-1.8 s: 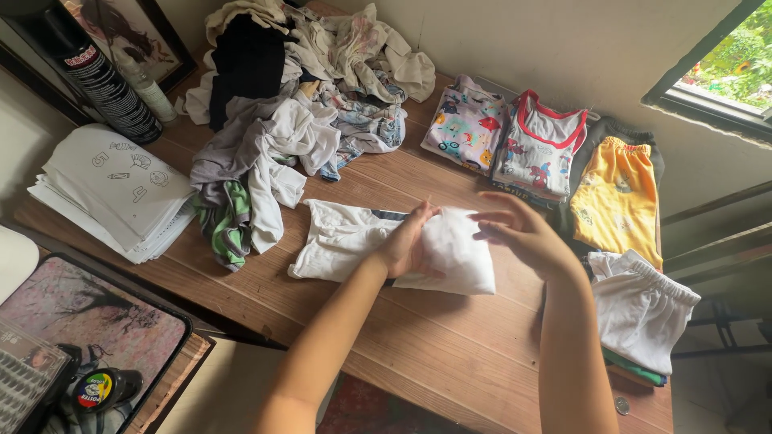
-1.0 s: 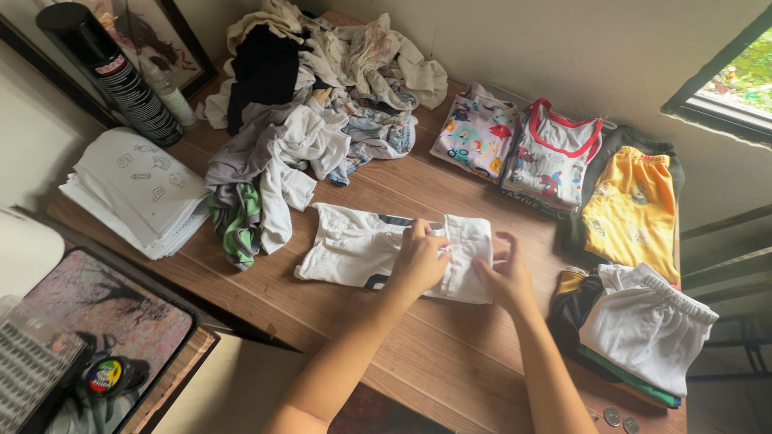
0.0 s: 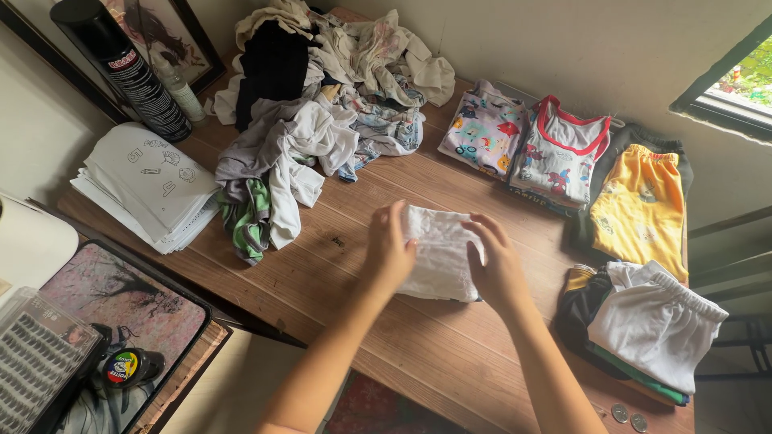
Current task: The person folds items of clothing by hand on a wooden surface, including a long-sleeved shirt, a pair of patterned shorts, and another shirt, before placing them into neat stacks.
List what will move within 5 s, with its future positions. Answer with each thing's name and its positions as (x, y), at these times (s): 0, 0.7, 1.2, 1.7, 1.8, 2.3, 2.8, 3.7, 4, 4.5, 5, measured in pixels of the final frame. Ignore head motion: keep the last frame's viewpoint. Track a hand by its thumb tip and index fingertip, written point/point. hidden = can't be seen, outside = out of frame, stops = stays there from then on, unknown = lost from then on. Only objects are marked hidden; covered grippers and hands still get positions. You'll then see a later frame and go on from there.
white GAP shirt: (439, 253) (445, 251) (425, 241) (426, 248) (421, 245) (425, 240) (418, 248) (418, 253) (424, 242) (427, 245) (433, 249)
left hand: (415, 236)/(403, 203) (432, 240)/(413, 210) (402, 220)/(428, 229) (413, 257)/(412, 237) (441, 282)/(443, 264) (465, 322)/(470, 295) (461, 325)/(474, 305) (452, 321)/(475, 308) (451, 321)/(477, 310) (446, 312)/(449, 269) (432, 134)/(437, 104)
right hand: (469, 245)/(465, 224) (454, 253)/(493, 228) (454, 280)/(456, 261) (449, 287)/(430, 276) (459, 278)/(443, 274) (412, 292)/(384, 286) (397, 243)/(375, 221) (405, 257)/(377, 231) (405, 218)/(385, 200) (454, 222)/(460, 191) (463, 223)/(477, 204)

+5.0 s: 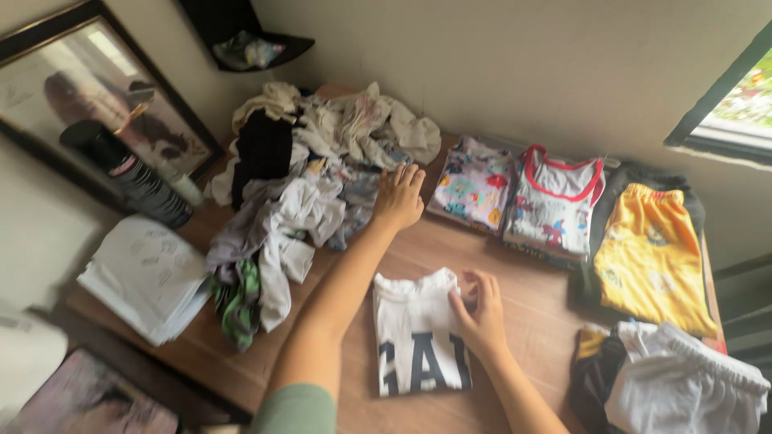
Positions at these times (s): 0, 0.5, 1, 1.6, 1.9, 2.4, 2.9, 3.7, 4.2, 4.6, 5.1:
white GAP shirt: (420, 332) (416, 323) (423, 337) (399, 336) (421, 226) (411, 170) stops
blue patterned pants: (357, 195) (357, 195) (357, 195) (357, 195) (357, 195) (357, 195) (330, 217) (351, 245) (363, 286) (373, 292) (386, 325)
crumpled cream clothes: (372, 125) (367, 130) (333, 138) (326, 143) (331, 137) (334, 145) stops
left hand: (419, 199)/(420, 171) (410, 163)/(414, 152) (349, 182)/(344, 175) (361, 196)/(360, 168) (361, 194)/(360, 171) (364, 195)/(354, 173) (349, 189)/(346, 172) (388, 269)/(373, 253) (470, 311)/(468, 310) (482, 324)/(477, 311) (432, 312)/(444, 298)
right hand: (454, 295)/(466, 274) (451, 302)/(460, 287) (438, 333)/(477, 296) (408, 337)/(424, 298) (434, 233)/(461, 175) (430, 184)/(437, 148) (361, 203)/(362, 191) (468, 263)/(478, 269) (491, 341)/(500, 342) (486, 352)/(494, 356) (488, 356)/(482, 338)

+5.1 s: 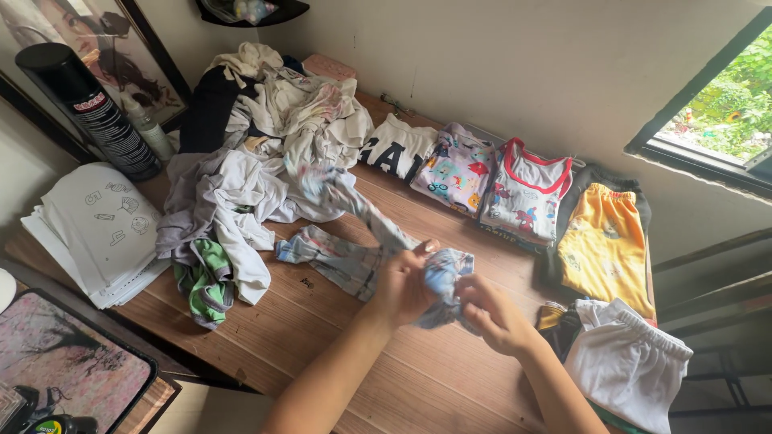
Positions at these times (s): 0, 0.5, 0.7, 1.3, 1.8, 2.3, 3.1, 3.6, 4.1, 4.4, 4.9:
blue patterned pants: (386, 265) (410, 283) (429, 296) (477, 249) (473, 248) (479, 242) (485, 255) (474, 247) (481, 260) (459, 250) (470, 253)
left hand: (422, 264)/(433, 252) (462, 295)/(471, 290) (471, 303)/(470, 296) (459, 243)/(478, 223) (472, 225)/(488, 221) (453, 209)/(477, 211) (466, 247)/(491, 232) (438, 236)/(481, 219) (454, 260)/(480, 245) (436, 234)/(467, 228) (407, 244)/(431, 223)
right hand: (465, 310)/(462, 294) (494, 285)/(509, 280) (516, 279)/(527, 259) (522, 236)/(525, 212) (499, 238)/(514, 214) (507, 242)/(521, 213) (517, 229)/(515, 199) (502, 244)/(505, 204) (527, 236)/(502, 220) (523, 238)/(513, 213) (672, 219)/(645, 207)

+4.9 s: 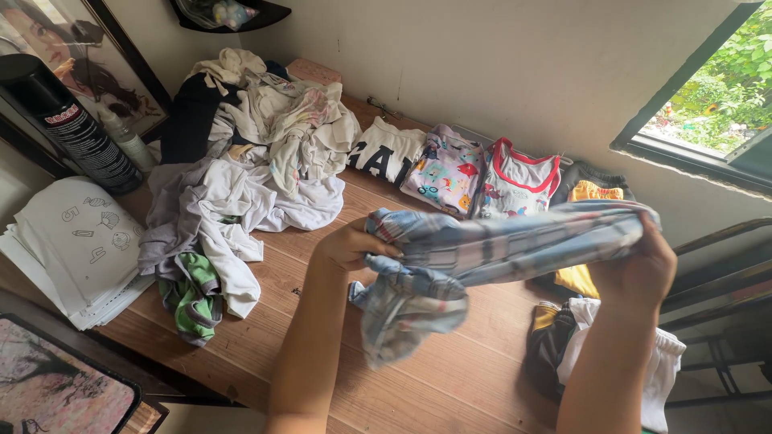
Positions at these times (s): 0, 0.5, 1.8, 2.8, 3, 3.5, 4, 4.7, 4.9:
blue patterned pants: (452, 259) (452, 225) (467, 271) (463, 270) (469, 266) (467, 255) (455, 255) (451, 253) (459, 261)
left hand: (389, 252)/(412, 231) (395, 193)/(407, 190) (452, 236)/(469, 230) (442, 250)/(464, 230) (455, 249)/(454, 239) (446, 237)/(438, 219) (429, 221)/(448, 218) (423, 218)/(453, 216) (440, 262)/(456, 244)
right hand: (648, 219)/(621, 208) (602, 221)/(608, 209) (499, 249)/(499, 233) (493, 250)/(498, 236) (515, 241)/(517, 221) (507, 232)/(507, 205) (499, 227)/(487, 226) (488, 236)/(481, 221) (524, 235)/(499, 208)

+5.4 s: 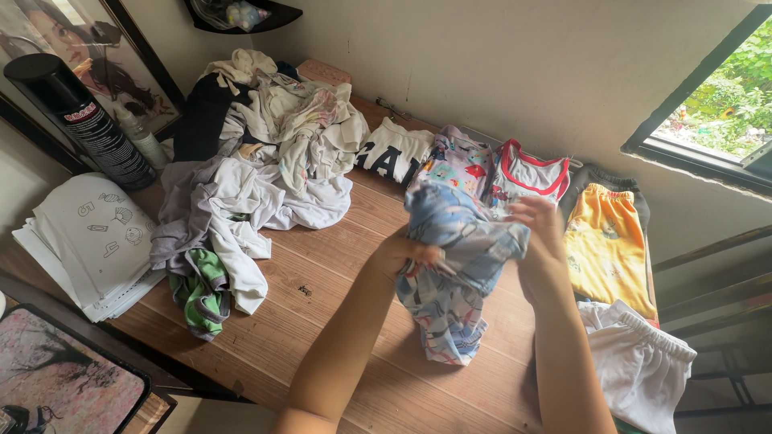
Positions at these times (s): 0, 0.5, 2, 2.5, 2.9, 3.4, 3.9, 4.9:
blue patterned pants: (456, 259) (441, 242) (433, 304) (454, 300) (445, 290) (453, 278) (455, 282) (444, 279)
left hand: (430, 257)/(457, 222) (409, 213)/(407, 188) (446, 282)/(471, 265) (415, 286)/(408, 279) (422, 236)/(421, 230) (399, 230)/(413, 204) (408, 251)/(402, 245) (409, 245)/(402, 230)
right hand: (518, 229)/(519, 204) (582, 219)/(559, 206) (463, 297)/(460, 270) (569, 299)/(561, 294) (501, 330)/(492, 313) (520, 286)/(508, 274) (528, 252)/(537, 246) (505, 293)/(521, 289)

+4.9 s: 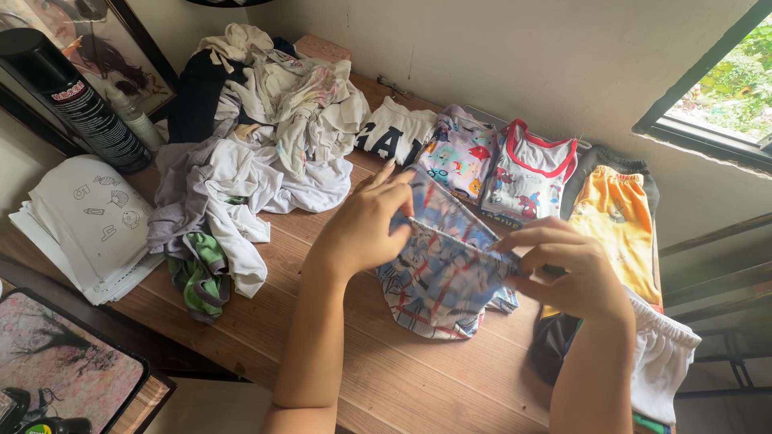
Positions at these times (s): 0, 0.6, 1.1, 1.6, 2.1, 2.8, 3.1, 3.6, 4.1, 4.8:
blue patterned pants: (444, 263) (451, 250) (445, 252) (455, 243) (451, 258) (450, 268) (442, 272) (449, 277) (446, 300) (464, 324)
left hand: (408, 228)/(401, 213) (410, 233)/(412, 219) (403, 232)/(419, 223) (414, 247)/(422, 237) (416, 215)/(409, 205) (433, 220)/(426, 213) (436, 226)/(430, 214) (429, 240)/(436, 224) (478, 281)/(497, 256) (505, 309)/(522, 294)
right hand: (507, 277)/(524, 272) (503, 243)/(518, 240) (495, 263)/(513, 263) (496, 242)/(510, 252) (521, 217)/(535, 216) (489, 233)/(495, 194) (471, 253)/(471, 227) (491, 258)/(489, 243) (487, 339)/(491, 304) (503, 385)/(498, 341)

